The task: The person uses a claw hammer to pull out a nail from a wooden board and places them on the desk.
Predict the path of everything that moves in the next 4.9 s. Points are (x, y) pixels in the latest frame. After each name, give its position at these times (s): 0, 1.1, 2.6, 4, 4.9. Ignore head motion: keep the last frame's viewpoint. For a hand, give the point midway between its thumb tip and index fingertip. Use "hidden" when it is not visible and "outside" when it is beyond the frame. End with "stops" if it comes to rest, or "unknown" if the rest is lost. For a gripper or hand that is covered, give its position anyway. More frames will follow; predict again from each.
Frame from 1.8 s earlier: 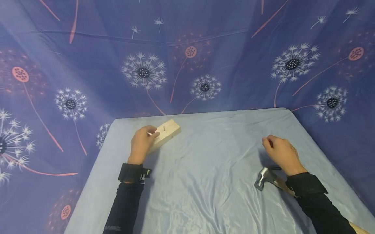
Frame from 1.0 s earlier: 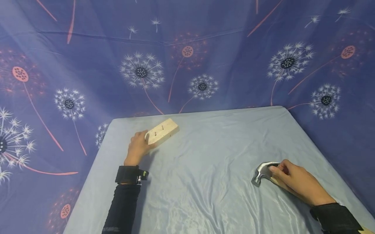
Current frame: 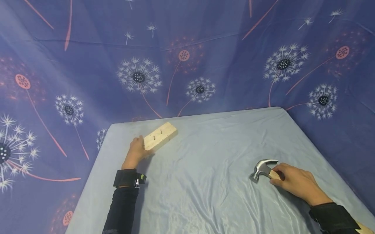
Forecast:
claw hammer with wooden handle: (297, 189) (294, 181) (281, 177) (263, 173) (257, 170)
light wooden board: (159, 137) (166, 140) (208, 149) stops
small metal nail: (161, 131) (168, 133) (213, 142) hidden (214, 144)
small metal nail: (154, 138) (162, 140) (205, 149) hidden hidden
small metal nail: hidden (152, 148) (193, 154) hidden hidden
left hand: (147, 145) (157, 148) (200, 156) (220, 150) (223, 159)
right hand: (273, 179) (275, 173) (257, 167) (236, 166) (230, 168)

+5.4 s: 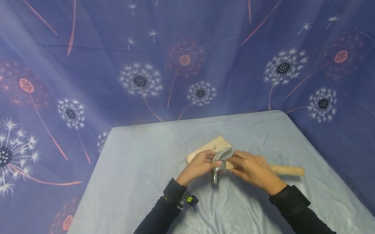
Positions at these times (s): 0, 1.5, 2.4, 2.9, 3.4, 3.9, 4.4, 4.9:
claw hammer with wooden handle: (257, 168) (254, 145) (261, 136) (256, 133) (239, 126) (226, 123) (221, 121) (220, 119)
left hand: (222, 161) (210, 149) (220, 158) (211, 152) (202, 159) (202, 163) stops
right hand: (231, 169) (249, 147) (250, 141) (247, 138) (235, 133) (224, 127) (219, 124) (218, 123)

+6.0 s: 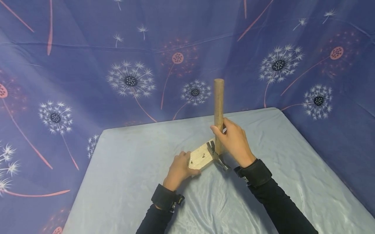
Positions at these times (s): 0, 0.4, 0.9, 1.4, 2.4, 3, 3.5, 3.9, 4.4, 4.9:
claw hammer with wooden handle: (219, 121) (221, 121) (231, 123) (235, 123) (239, 123) (238, 125) (231, 127) stops
small metal nail: (212, 149) (212, 148) (213, 149) (214, 147) (212, 148) (205, 153) (199, 155) (197, 156) (166, 158) hidden
left hand: (197, 165) (196, 164) (195, 164) (195, 164) (195, 163) (207, 156) (201, 161) (197, 157) (173, 157) (172, 165)
right hand: (217, 129) (219, 131) (225, 132) (229, 130) (230, 131) (226, 135) (222, 137) (220, 139) (223, 139) (223, 139)

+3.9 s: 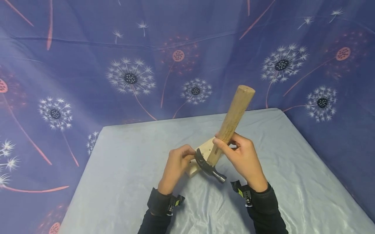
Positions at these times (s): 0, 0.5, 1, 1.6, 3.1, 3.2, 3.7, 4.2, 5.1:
claw hammer with wooden handle: (228, 129) (229, 128) (229, 129) (226, 130) (204, 126) (204, 125) (206, 123) (205, 122) (210, 122)
small metal nail: (196, 156) (164, 157) hidden hidden hidden hidden hidden hidden hidden
left hand: (196, 157) (171, 156) (171, 164) (175, 167) (191, 164) stops
right hand: (218, 140) (222, 140) (222, 140) (220, 139) (201, 131) (201, 131) (203, 131) (203, 130) (207, 132)

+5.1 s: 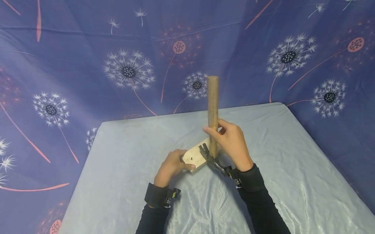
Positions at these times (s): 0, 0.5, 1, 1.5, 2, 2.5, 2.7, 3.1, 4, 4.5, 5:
claw hammer with wooden handle: (213, 120) (216, 121) (223, 121) (231, 120) (233, 122) (234, 122) (234, 122) (236, 122) (232, 125) (229, 125) (226, 127)
small metal nail: (204, 152) (206, 152) (206, 150) (207, 146) (204, 146) (200, 148) (199, 149) (198, 149) (194, 143) (175, 149) (174, 158)
left hand: (193, 161) (193, 161) (193, 161) (193, 161) (191, 159) (201, 151) (202, 153) (200, 153) (195, 146) (175, 152) (174, 159)
right hand: (210, 130) (212, 133) (217, 131) (224, 128) (223, 130) (223, 131) (222, 132) (225, 132) (223, 135) (221, 134) (220, 136)

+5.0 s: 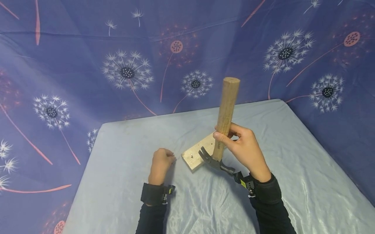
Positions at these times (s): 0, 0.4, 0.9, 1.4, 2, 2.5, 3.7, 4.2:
claw hammer with wooden handle: (224, 124) (221, 127) (207, 128) (191, 128) (183, 128) (179, 127) (192, 126) (213, 119)
small metal nail: (192, 157) (192, 157) (192, 157) (192, 157) (192, 157) (192, 157) (192, 157) (193, 147)
left hand: (175, 158) (174, 159) (173, 156) (189, 152) stops
right hand: (218, 133) (216, 135) (204, 137) (188, 138) (184, 137) (179, 134) (191, 135) (207, 128)

